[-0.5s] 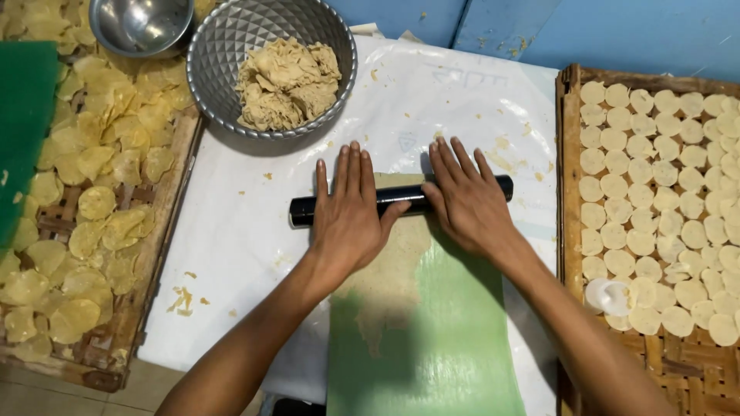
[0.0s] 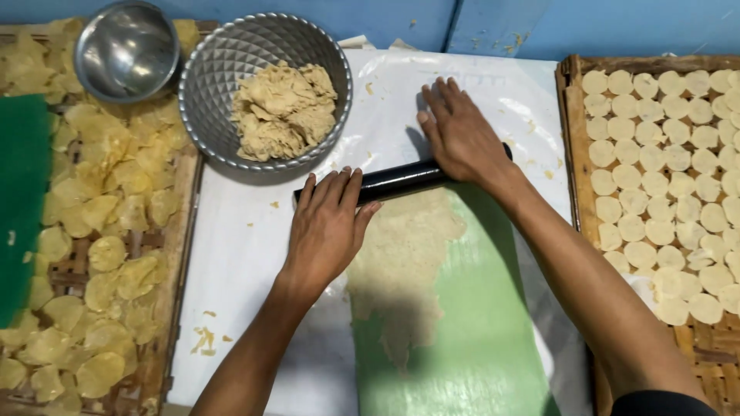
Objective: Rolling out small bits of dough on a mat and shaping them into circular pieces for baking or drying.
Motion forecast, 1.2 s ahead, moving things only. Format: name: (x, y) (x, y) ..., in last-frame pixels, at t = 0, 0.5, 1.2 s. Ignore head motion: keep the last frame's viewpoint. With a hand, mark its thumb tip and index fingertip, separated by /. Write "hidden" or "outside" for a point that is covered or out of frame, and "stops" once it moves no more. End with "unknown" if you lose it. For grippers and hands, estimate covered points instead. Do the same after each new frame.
black rolling pin: (402, 179) (389, 171) (368, 169)
left hand: (379, 205)/(355, 169) (350, 193)/(335, 159) (329, 180)/(320, 165)
right hand: (417, 121)/(421, 94) (496, 148)/(507, 149) (358, 133)/(363, 122)

